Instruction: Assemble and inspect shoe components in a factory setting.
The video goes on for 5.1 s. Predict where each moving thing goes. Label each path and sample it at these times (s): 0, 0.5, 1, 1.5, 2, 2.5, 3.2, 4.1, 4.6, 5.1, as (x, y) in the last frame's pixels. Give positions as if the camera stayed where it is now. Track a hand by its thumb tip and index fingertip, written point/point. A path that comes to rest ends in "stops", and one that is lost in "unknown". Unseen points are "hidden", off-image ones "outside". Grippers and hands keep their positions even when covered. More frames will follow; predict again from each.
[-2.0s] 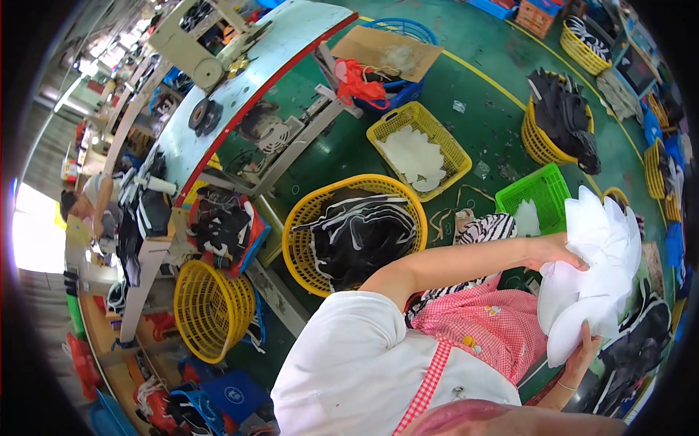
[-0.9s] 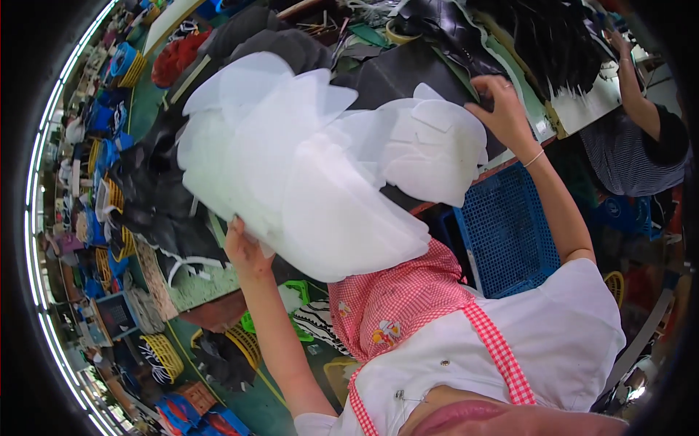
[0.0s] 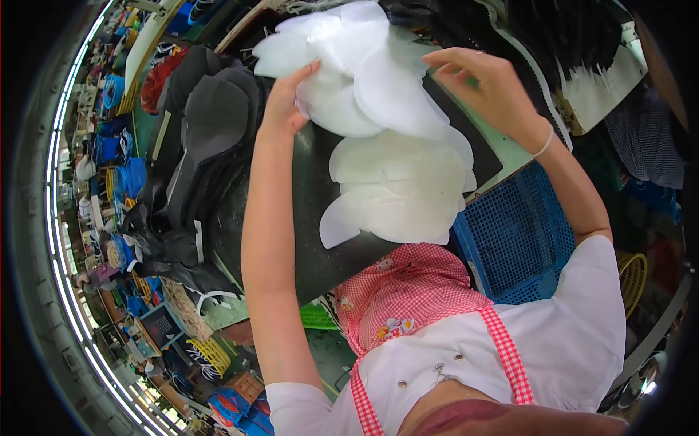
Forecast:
stack of white reinforcement pieces: (352, 68) (343, 72) (370, 125) stops
white half-moon toe piece: hidden hidden (401, 19) (311, 159) (361, 83) (279, 186) (265, 291) (258, 300) stops
white notched heel piece: hidden hidden hidden hidden hidden hidden hidden (407, 218) (412, 209) (415, 204)
black shoe upper with white trim: (164, 240) (164, 240) (164, 240) (196, 245) (223, 245) (247, 207) (277, 237) (277, 222) (266, 240) (266, 240)
left hand: (317, 63)/(322, 57) (311, 115)/(298, 86) (248, 210)/(253, 196) (219, 264)/(206, 268) (218, 243)/(221, 230) (268, 239)/(256, 220) (236, 275)/(263, 270) (284, 285)/(276, 265) (379, 242)/(361, 208) (381, 241)/(363, 206)
right hand: (442, 79)/(431, 61) (396, 92)/(390, 86) (441, 45)/(420, 46) (374, 122)/(365, 102) (449, 78)/(428, 76) (326, 153)/(323, 152) (298, 264)/(308, 258) (409, 221)/(400, 208) (419, 212)/(414, 197) (423, 191)/(423, 182)

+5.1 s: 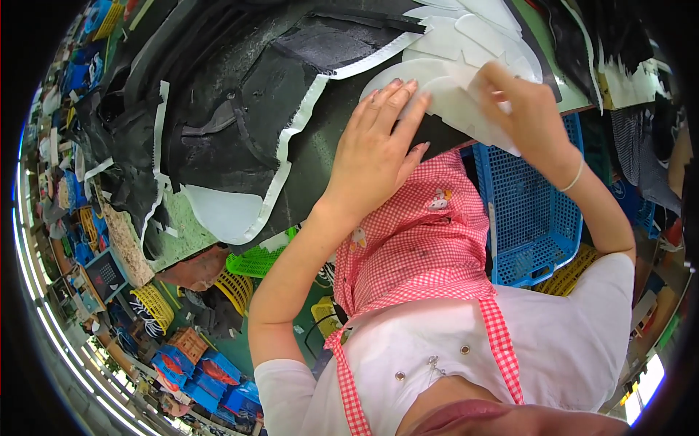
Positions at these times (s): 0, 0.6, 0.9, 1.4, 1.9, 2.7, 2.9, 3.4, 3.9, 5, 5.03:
white half-moon toe piece: (224, 213) (205, 239) (198, 245) (198, 245) (198, 245) (177, 247) (184, 251) (205, 263) (233, 277) hidden hidden
white notched heel piece: (472, 109) (529, 80) (340, 159) (311, 143) (314, 150) hidden hidden hidden hidden hidden hidden
black shoe upper with white trim: (262, 109) (272, 144) (232, 166) (232, 166) (236, 181) (263, 234) (241, 250) (134, 146) (157, 158) (272, 201) (263, 191)
black plush shoe lining: (66, 124) (66, 124) (66, 124) (66, 124) (66, 124) (66, 124) (66, 124) (66, 124) (66, 124) outside outside
left hand: (424, 143)/(426, 83) (298, 218)/(288, 175) (270, 158)/(280, 152) (266, 163)/(272, 175) (319, 201)/(305, 141) (286, 228)/(283, 203) (260, 253)/(258, 222) (207, 180)/(190, 137) (264, 189)/(241, 142) outside/(193, 3) outside/(181, 1)
right hand: (486, 97)/(487, 86) (516, 36)/(499, 33) (300, 123)/(312, 119) (329, 102)/(350, 111) (339, 149)/(342, 123) (317, 219)/(293, 198) (315, 205)/(268, 164) (199, 133)/(188, 44) (141, 72)/(159, 58) (310, 143)/(309, 119) (301, 144)/(301, 120)

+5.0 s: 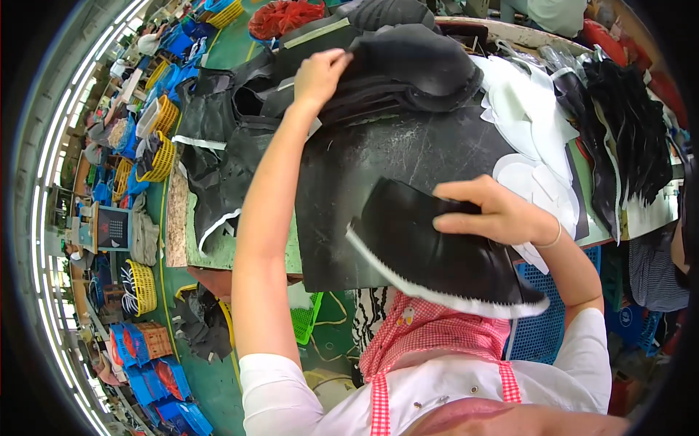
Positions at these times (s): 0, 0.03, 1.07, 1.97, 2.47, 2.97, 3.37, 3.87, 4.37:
black shoe upper with white trim: (437, 251) (438, 243) (369, 136) (361, 146) (374, 353) (339, 315) (340, 292) (346, 299) (339, 306)
black plush shoe lining: (399, 60) (386, 39) (332, 36) (361, 131) (373, 176) (364, 187) (375, 171) (327, 206) (337, 203)
left hand: (354, 56)/(346, 63) (346, 48)/(338, 55) outside outside (284, 212)/(276, 204) (288, 203)/(292, 199) (280, 257)/(293, 235) (281, 271)/(293, 244) (286, 267)/(282, 261)
right hand: (441, 227)/(436, 211) (437, 225)/(432, 209) (355, 89)/(353, 88) (346, 115)/(345, 115) (390, 319)/(380, 313) (325, 282)/(323, 269) (323, 251)/(325, 233) (334, 245)/(340, 231) (347, 253)/(364, 233)

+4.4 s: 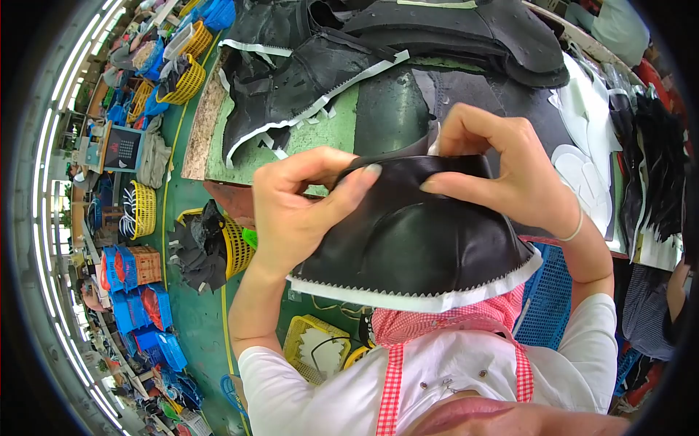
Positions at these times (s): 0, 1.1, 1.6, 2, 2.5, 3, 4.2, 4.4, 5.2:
black shoe upper with white trim: (415, 234) (439, 281) (427, 282) (467, 282) (441, 292) (468, 289) (464, 250) (448, 237) (406, 181)
black plush shoe lining: (448, 120) (457, 197) (473, 212) (481, 219) (487, 216) (483, 227) (482, 183) (471, 173) (405, 142)
left hand: (370, 176)/(363, 169) (397, 243)/(395, 224) (375, 251)/(400, 222) (430, 253)/(439, 228) (433, 246)/(446, 219) (435, 237)/(444, 212) (403, 204)/(406, 190) (389, 183)/(392, 163) (356, 157)/(334, 145)
right hand: (443, 176)/(465, 159) (499, 221)/(524, 189) (511, 228)/(542, 197) (504, 235)/(538, 210) (530, 227)/(553, 198) (526, 215)/(565, 199) (542, 186)/(546, 166) (529, 177)/(523, 153) (443, 154)/(429, 124)

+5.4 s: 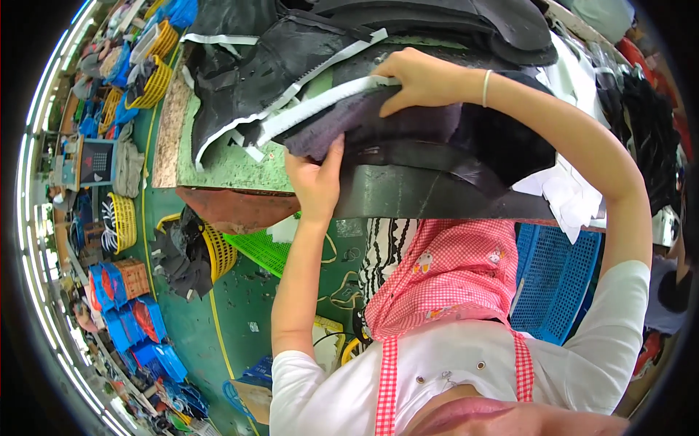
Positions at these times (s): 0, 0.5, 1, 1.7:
black shoe upper with white trim: (377, 120) (358, 139) (372, 120) (435, 157)
black plush shoe lining: (442, 131) (416, 111) (425, 96) (432, 102)
left hand: (342, 133)/(324, 119) (444, 202)/(444, 160) (451, 159)/(473, 134) (434, 124)/(444, 102)
right hand: (388, 114)/(373, 81) (524, 93)/(523, 97) (501, 77)/(494, 84) (473, 152)/(457, 114)

